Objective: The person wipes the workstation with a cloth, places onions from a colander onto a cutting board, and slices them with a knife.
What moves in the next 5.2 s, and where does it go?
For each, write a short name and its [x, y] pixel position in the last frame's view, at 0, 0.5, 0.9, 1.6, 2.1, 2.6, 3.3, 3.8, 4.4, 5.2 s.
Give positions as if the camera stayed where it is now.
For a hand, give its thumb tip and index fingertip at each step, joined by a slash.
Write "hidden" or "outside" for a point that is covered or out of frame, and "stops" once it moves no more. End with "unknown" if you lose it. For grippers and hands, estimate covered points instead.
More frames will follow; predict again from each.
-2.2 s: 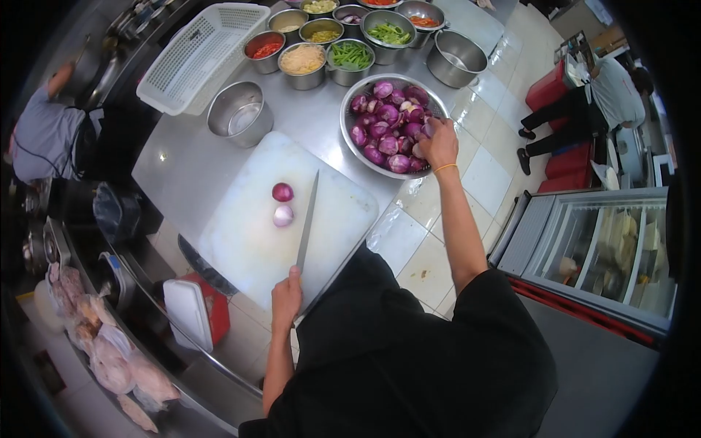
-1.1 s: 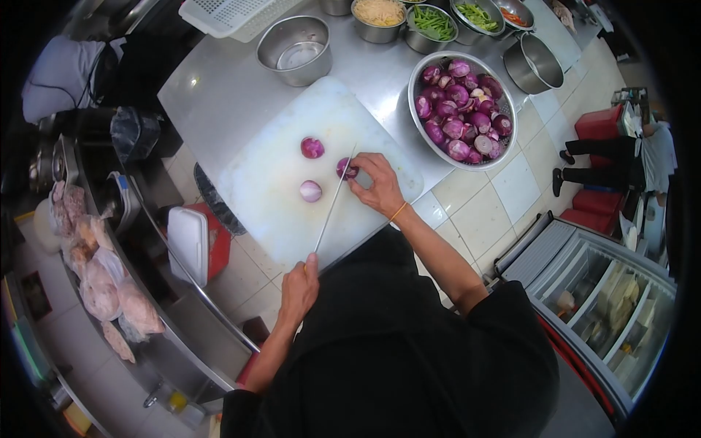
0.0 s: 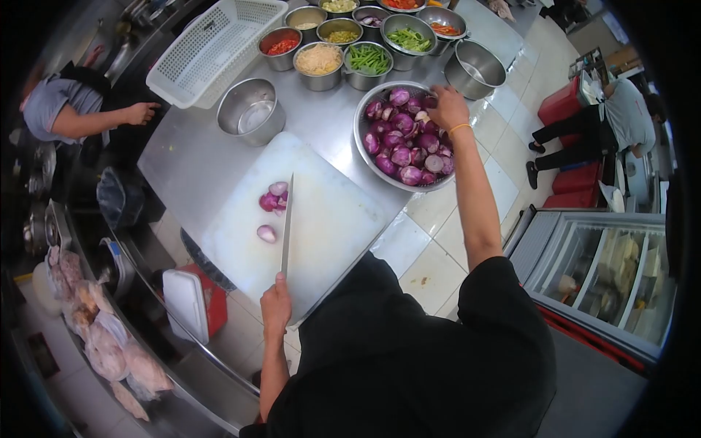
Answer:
long kitchen knife: [287, 232] [284, 237] [288, 236] [299, 250] [280, 214] [299, 234] [312, 245] [315, 236] [284, 221] [294, 229]
peeled red onion: hidden [437, 104] [305, 214] [301, 215] [296, 196] [296, 196] [296, 196] [296, 196] hidden hidden
peeled red onion: hidden hidden hidden hidden hidden [350, 183] [322, 207] [323, 205] [296, 198] hidden
left hand: [278, 275]/[287, 297] [279, 281]/[293, 305] [283, 283]/[292, 305] [292, 292]/[293, 311] [275, 263]/[286, 285] [288, 276]/[294, 299] [300, 281]/[300, 301] [304, 272]/[297, 290] [277, 272]/[286, 293] [285, 271]/[294, 294]
right hand: [433, 108]/[431, 92] [423, 112]/[433, 97] [318, 230]/[309, 218] [310, 225]/[306, 210] [322, 186]/[321, 168] [349, 192]/[352, 168] [328, 217]/[329, 203] [328, 214]/[329, 200] [328, 189]/[330, 171] [425, 121]/[434, 101]

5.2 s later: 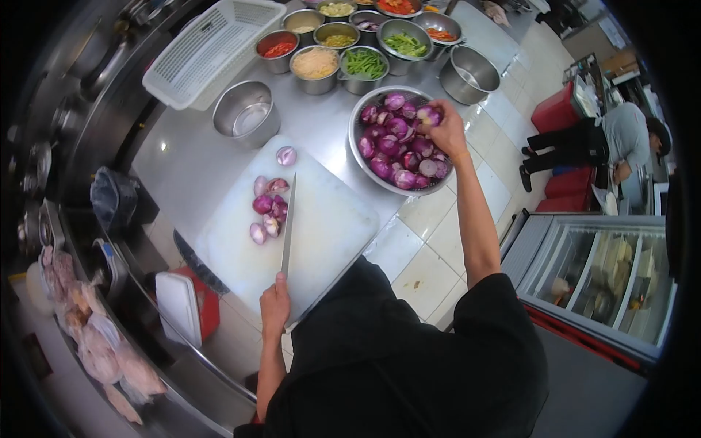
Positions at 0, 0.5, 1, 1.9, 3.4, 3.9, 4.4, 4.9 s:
long kitchen knife: [288, 232] [291, 233] [306, 238] [291, 218] [307, 234] [314, 231] [282, 213] [312, 229]
peeled red onion: [430, 115] [315, 224] [316, 221] [305, 217] [292, 201] [292, 201] hidden hidden
peeled red onion: hidden hidden hidden hidden [323, 208] [321, 209] [294, 200] [294, 200]
left hand: [279, 274]/[287, 297] [282, 276]/[287, 299] [291, 279]/[292, 298] [282, 261]/[288, 284] [293, 281]/[296, 302] [301, 270]/[300, 291] [276, 262]/[283, 283] [297, 270]/[297, 292]
right hand: [420, 125]/[429, 105] [317, 237]/[313, 222] [319, 234]/[320, 215] [305, 224]/[306, 206] [326, 221]/[324, 203] [325, 220]/[323, 203] [324, 201]/[324, 181] [430, 164]/[430, 156]

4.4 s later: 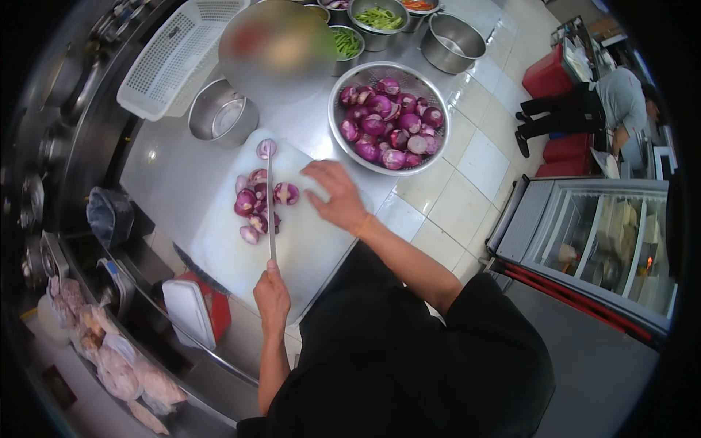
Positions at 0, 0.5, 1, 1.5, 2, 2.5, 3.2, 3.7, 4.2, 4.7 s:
long kitchen knife: [271, 210] [303, 222] [297, 225] [294, 233] [291, 240] [295, 232] [289, 221] [299, 236] [285, 216] [305, 222]
small onion scrap: hidden [417, 134] [359, 165] [174, 295] hidden hidden hidden hidden hidden hidden
peeled red onion: hidden hidden hidden hidden hidden [382, 103] [303, 202] [302, 202] [279, 198] [279, 198]
left hand: [270, 261]/[280, 281] [293, 265]/[297, 287] [291, 270]/[297, 292] [293, 283]/[300, 295] [279, 287]/[289, 309] [286, 279]/[298, 305] [286, 272]/[295, 293] [294, 280]/[298, 300] [283, 268]/[295, 289] [295, 266]/[299, 290]
right hand: [310, 193]/[306, 173] [418, 141]/[417, 132] [363, 156]/[356, 150] [177, 303]/[164, 286] [366, 113]/[363, 89] [387, 117]/[378, 92] [309, 214]/[302, 195] [309, 213]/[304, 196] [330, 165]/[326, 145] [371, 138]/[369, 107]

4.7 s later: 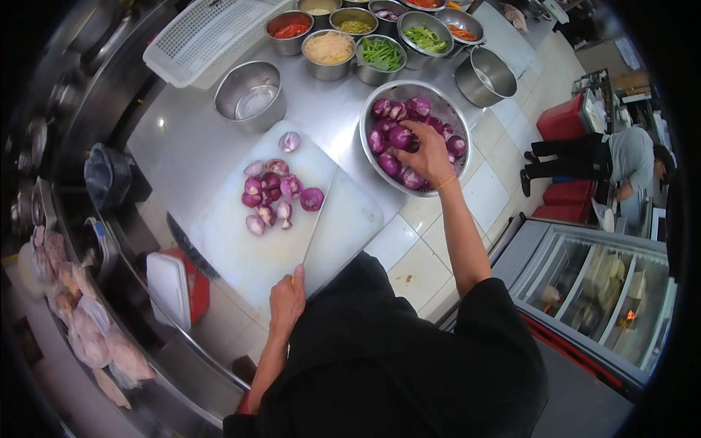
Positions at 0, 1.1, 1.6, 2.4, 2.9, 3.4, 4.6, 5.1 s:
long kitchen knife: [315, 222] [313, 226] [311, 241] [262, 218] [221, 286] [195, 313] [244, 237] [264, 219]
peeled red onion: [402, 137] [322, 210] [322, 210] [327, 194] stops
pile of red onion halves: [272, 194] [272, 194] [272, 194] [272, 194] [272, 194] [272, 194] [269, 189] [290, 176]
left hand: [299, 265]/[296, 289] [296, 273]/[296, 295] [297, 287]/[293, 306] [258, 272]/[274, 295] [237, 327]/[262, 340] [216, 346]/[240, 356] [248, 275]/[258, 293] [263, 258]/[269, 278]
right hand: [399, 154]/[402, 124] [325, 220]/[328, 206] [327, 220]/[329, 205] [414, 140]/[408, 129] [373, 123]/[370, 116] [195, 170]/[189, 142] [270, 231]/[259, 206] [286, 220]/[281, 194]

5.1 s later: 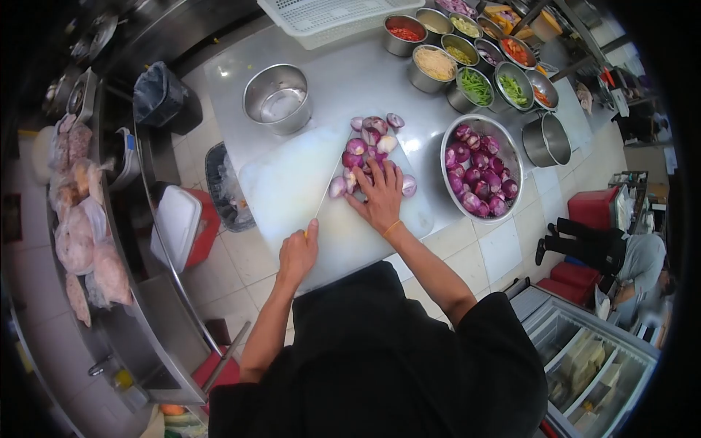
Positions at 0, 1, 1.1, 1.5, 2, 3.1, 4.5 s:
long kitchen knife: [328, 186] [283, 217] [284, 218] [275, 222] [282, 219] [288, 222] [292, 219]
purple onion half: hidden [304, 206] [304, 204] [294, 199] [294, 196] [297, 190] [300, 190]
dark red onion half: hidden [311, 163] [311, 163] [305, 160] [341, 179] stops
left hand: [315, 222]/[307, 244] [271, 258]/[277, 281] [271, 260]/[277, 281] [266, 265]/[274, 287] [269, 262]/[274, 283] [276, 267]/[276, 286] [278, 265]/[280, 287]
right hand: [350, 194]/[358, 168] [309, 214]/[300, 198] [311, 213]/[301, 199] [306, 175]/[298, 166] [299, 201]/[291, 189] [303, 195]/[299, 186] [307, 196]/[306, 188]

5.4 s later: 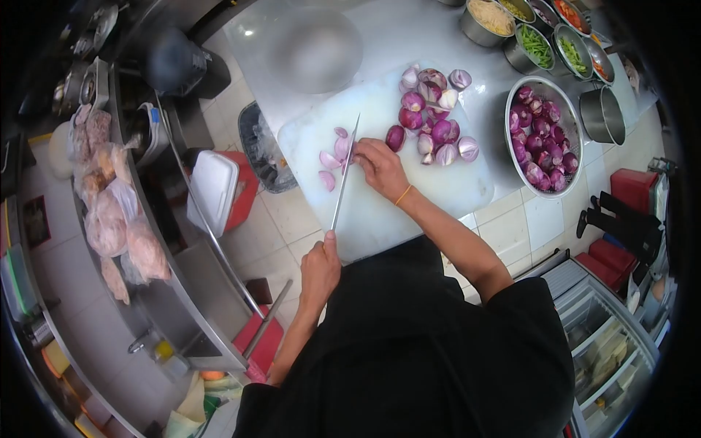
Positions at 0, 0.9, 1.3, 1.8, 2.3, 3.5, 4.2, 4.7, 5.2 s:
long kitchen knife: [344, 180] [344, 176] [347, 171] [341, 176] [347, 173] [352, 182] [357, 168] [356, 181] [355, 185]
dark red onion half: [395, 138] [395, 138] [395, 138] [364, 153] [361, 155] [365, 153] stops
left hand: [329, 233]/[330, 256] [328, 229]/[329, 251] [333, 219]/[333, 241] [330, 226]/[331, 249] [335, 223]/[335, 243] [338, 237]/[339, 259] [343, 217]/[341, 239] [345, 227]/[342, 249] [340, 239]/[339, 260]
right hand: [358, 158]/[357, 150] [361, 158]/[359, 150] [363, 159]/[358, 151] [372, 161]/[365, 142] [368, 161]/[363, 146] [370, 158]/[368, 147] stops

